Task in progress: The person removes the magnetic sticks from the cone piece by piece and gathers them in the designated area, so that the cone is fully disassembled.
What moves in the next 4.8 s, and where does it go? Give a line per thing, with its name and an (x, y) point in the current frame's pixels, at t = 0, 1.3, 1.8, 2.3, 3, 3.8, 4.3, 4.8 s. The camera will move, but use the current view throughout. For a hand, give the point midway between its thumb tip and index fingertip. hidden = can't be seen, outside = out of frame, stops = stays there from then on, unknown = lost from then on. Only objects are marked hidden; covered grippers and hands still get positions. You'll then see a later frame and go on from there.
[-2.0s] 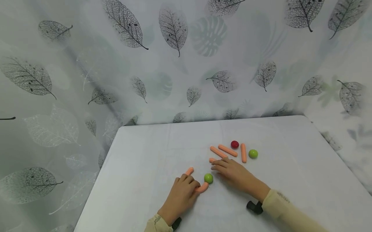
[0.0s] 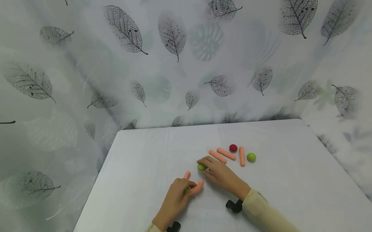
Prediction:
green magnetic ball: (202, 166) (201, 156) (204, 157) stops
curved peach magnetic stick: (198, 188) (198, 180) (200, 188) (207, 195) (207, 195) (211, 192) (230, 185) (234, 184)
curved peach magnetic stick: (187, 177) (180, 171) (186, 172) (197, 174) (198, 176) (196, 175) (199, 178) (202, 179)
green magnetic ball: (187, 190) (185, 185) (188, 186) (196, 189) (197, 190) (194, 190) (195, 192) (192, 188)
left hand: (198, 190) (183, 174) (190, 175) (199, 180) (200, 182) (197, 180) (200, 184) (201, 186)
right hand: (202, 168) (202, 156) (203, 184) (206, 195) (207, 198) (212, 194) (230, 186) (235, 185)

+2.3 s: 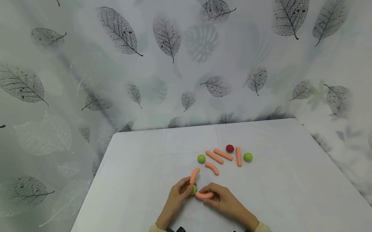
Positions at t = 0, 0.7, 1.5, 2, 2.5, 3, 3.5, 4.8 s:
curved peach magnetic stick: (204, 196) (205, 196) (208, 193) (227, 185) (231, 185) (231, 184) hidden (229, 184)
curved peach magnetic stick: (194, 175) (195, 177) (193, 176) (196, 179) (199, 180) (205, 184) (212, 191) (228, 181)
left hand: (196, 181) (197, 183) (195, 181) (197, 185) (198, 187) (203, 191) (209, 196) (204, 187)
right hand: (204, 196) (204, 199) (209, 195) (227, 187) (232, 186) (230, 185) (218, 189) (232, 184)

